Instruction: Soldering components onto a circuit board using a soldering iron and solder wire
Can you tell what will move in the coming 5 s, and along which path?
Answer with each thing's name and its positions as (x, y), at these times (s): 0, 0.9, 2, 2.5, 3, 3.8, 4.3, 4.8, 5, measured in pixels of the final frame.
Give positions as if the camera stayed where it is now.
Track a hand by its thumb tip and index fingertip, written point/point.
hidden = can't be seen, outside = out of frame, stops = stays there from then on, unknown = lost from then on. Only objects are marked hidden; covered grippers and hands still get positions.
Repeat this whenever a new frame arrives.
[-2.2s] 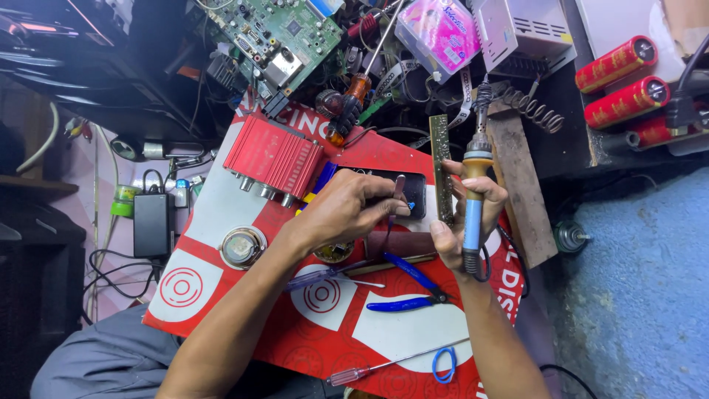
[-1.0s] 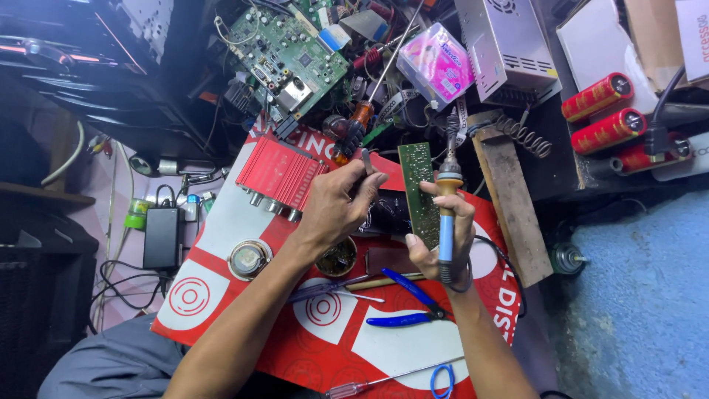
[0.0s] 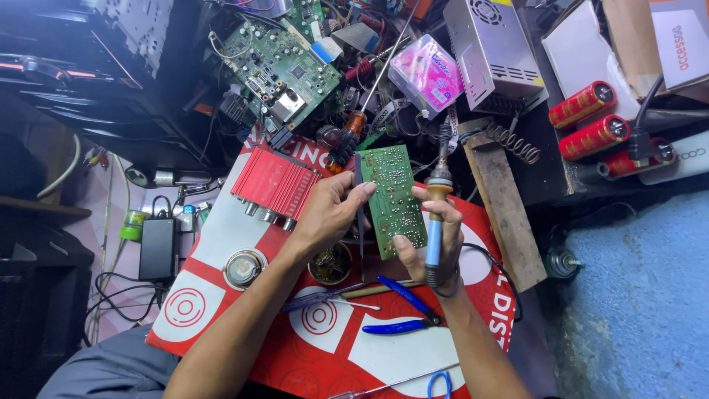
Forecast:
green and yellow circuit board: (393, 202) (394, 196) (414, 208) (400, 202) (394, 199) (401, 202) (393, 198) stops
metal tweezers: (360, 202) (371, 202) (363, 195) (378, 203) (373, 215) (367, 208) (362, 207) (356, 195) (359, 202)
left hand: (376, 185)/(373, 202) (384, 195)/(378, 209) (371, 182)/(370, 186) (392, 205)/(394, 201) (385, 205)/(390, 209) (384, 203)/(387, 208) (379, 200)/(381, 206) (367, 182)/(371, 189) (381, 184)/(382, 192)
right hand: (395, 236)/(424, 209) (380, 239)/(423, 199) (447, 250)/(451, 204) (413, 250)/(436, 203) (394, 250)/(431, 207) (413, 248)/(442, 207) (401, 245)/(431, 215) (391, 245)/(429, 220) (387, 244)/(427, 221)

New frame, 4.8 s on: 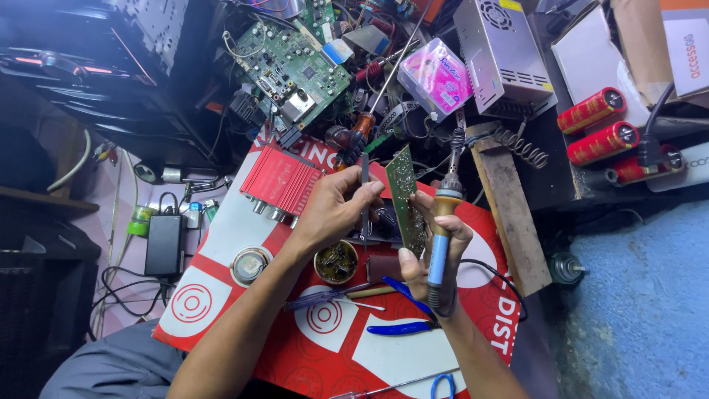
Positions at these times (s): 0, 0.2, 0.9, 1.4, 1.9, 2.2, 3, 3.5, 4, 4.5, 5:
metal tweezers: (366, 197) (369, 204) (377, 211) (374, 204) (355, 174) (354, 179) (371, 210) (357, 183) (351, 171) (354, 177) (366, 191)
left hand: (378, 184)/(380, 191) (391, 187)/(392, 195) (396, 196)/(392, 206) (387, 193)/(390, 199) (367, 171)/(375, 167) (372, 178)/(373, 171) (392, 202)/(396, 195) (379, 185)/(371, 182) (374, 176)/(373, 177) (377, 181)/(377, 180) (387, 194)/(385, 190)
right hand: (400, 247)/(438, 224) (396, 246)/(436, 224) (391, 246)/(441, 217) (418, 241)/(450, 210) (429, 247)/(457, 212) (431, 243)/(457, 210) (422, 243)/(452, 210) (396, 242)/(439, 212) (386, 238)/(430, 211) (425, 244)/(454, 211) (427, 244)/(453, 210)

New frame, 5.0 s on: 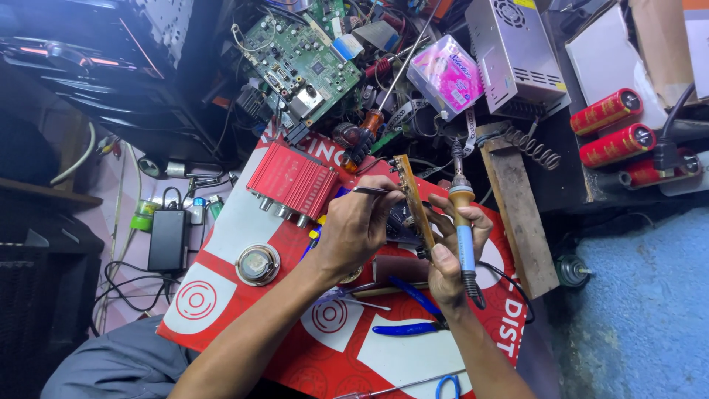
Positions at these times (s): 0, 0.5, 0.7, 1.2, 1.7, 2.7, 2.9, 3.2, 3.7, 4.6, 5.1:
green and yellow circuit board: (415, 205) (415, 206) (413, 206) (400, 210) (395, 219) stops
blue-handled soldering iron: (462, 205) (462, 204) (461, 204) (435, 209) (431, 211) (503, 223) (479, 248) (476, 259) (473, 256) (467, 257) (466, 260)
metal tweezers: (377, 192) (375, 193) (378, 192) (356, 169) (356, 170) stops
left hand: (398, 196)/(397, 192) (400, 196)/(398, 193) (401, 194)/(399, 192) (380, 176)/(377, 180) (378, 182)/(374, 183) (383, 185)/(381, 187) stops
right hand: (437, 247)/(464, 213) (434, 247)/(462, 213) (433, 248)/(462, 214) (379, 248)/(421, 218) (375, 259)/(415, 220) (529, 226)/(506, 215) (479, 250)/(486, 244) (493, 265)/(487, 254) (489, 260)/(481, 252) (483, 263)/(479, 254) (478, 263)/(476, 257)

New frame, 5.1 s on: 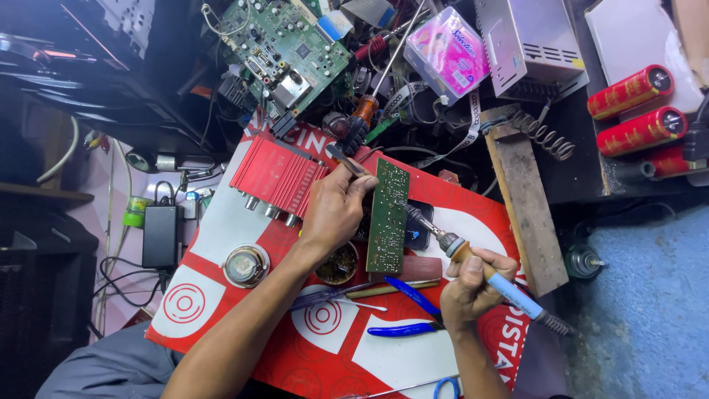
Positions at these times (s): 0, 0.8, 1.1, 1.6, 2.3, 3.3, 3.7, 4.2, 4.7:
blue-handled soldering iron: (465, 255) (468, 248) (477, 243) (469, 249) (475, 242) stops
right hand: (478, 259)/(477, 251) (483, 249)/(476, 244) (488, 239)/(474, 239) (486, 247)/(475, 245) (484, 237)/(472, 239) (489, 234)/(471, 238) stops

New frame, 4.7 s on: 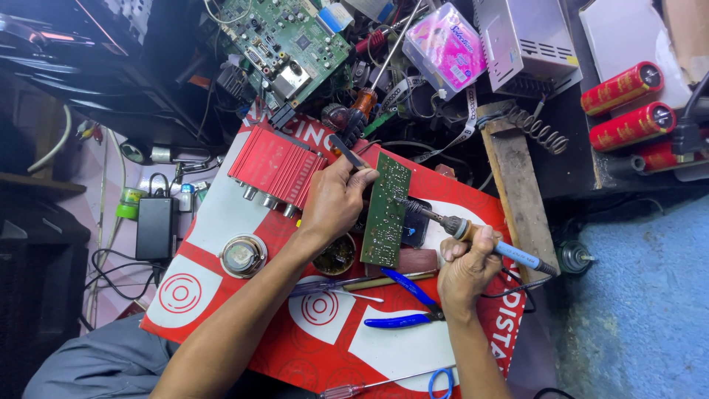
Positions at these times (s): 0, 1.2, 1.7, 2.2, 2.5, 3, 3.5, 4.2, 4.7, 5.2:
green and yellow circuit board: (385, 209) (383, 215) (385, 213) (400, 229) (413, 216) (416, 220) (402, 200) (410, 220) (417, 216) (412, 219)
blue-handled soldering iron: (473, 234) (424, 228) (412, 220) (431, 223) (452, 229) (447, 224) (439, 192) (433, 195) (447, 201) (444, 204)
metal tweezers: (350, 154) (353, 159) (352, 155) (375, 180) (356, 164) (364, 162) (338, 148) (357, 157) (339, 163) (333, 164)
left hand: (375, 172)/(371, 174) (363, 177)/(353, 179) (366, 177)/(357, 178) (390, 193)/(391, 195) (378, 173)/(379, 178) (382, 172)/(383, 171) (360, 156)/(366, 154) (377, 166)/(384, 161) (359, 165)/(364, 165) (366, 165)/(366, 161)
right hand: (487, 227)/(467, 233) (405, 239)/(407, 236) (357, 255)/(398, 226) (382, 246)/(419, 222) (435, 257)/(455, 236) (480, 269)/(457, 225) (446, 237)/(451, 190) (424, 241)/(438, 195) (442, 234)/(451, 195) (438, 239)/(445, 196)

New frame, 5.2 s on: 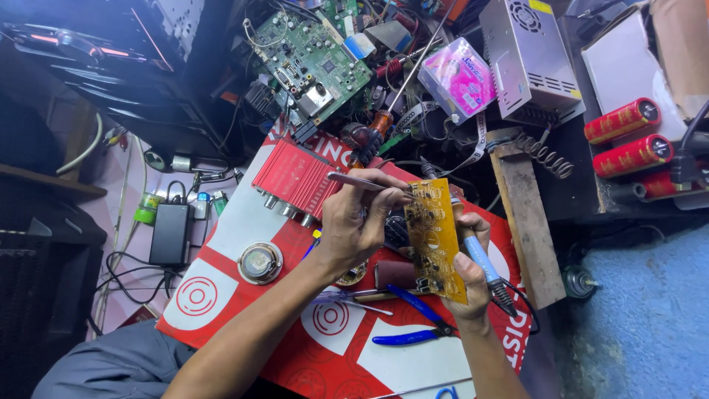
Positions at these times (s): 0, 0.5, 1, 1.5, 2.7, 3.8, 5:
green and yellow circuit board: (436, 239) (441, 237) (434, 222) (433, 232) (432, 223) (437, 243) (449, 242)
blue-handled soldering iron: (465, 226) (469, 227) (470, 228) (472, 235) (466, 240) (472, 230) (483, 236)
metal tweezers: (367, 184) (386, 223) (407, 205) (406, 206) (404, 207) (412, 218) (411, 216)
left hand: (398, 186)/(397, 182) (417, 215)/(415, 210) (426, 217)/(427, 222) (426, 216)/(431, 222) (422, 213)/(427, 223) (427, 227)/(428, 219) (424, 220)/(432, 221)
right hand: (459, 259)/(465, 219) (468, 257)/(471, 221) (431, 270)/(469, 234) (415, 268)/(463, 245) (427, 268)/(460, 256) (463, 264)/(479, 233) (479, 259)/(490, 230)

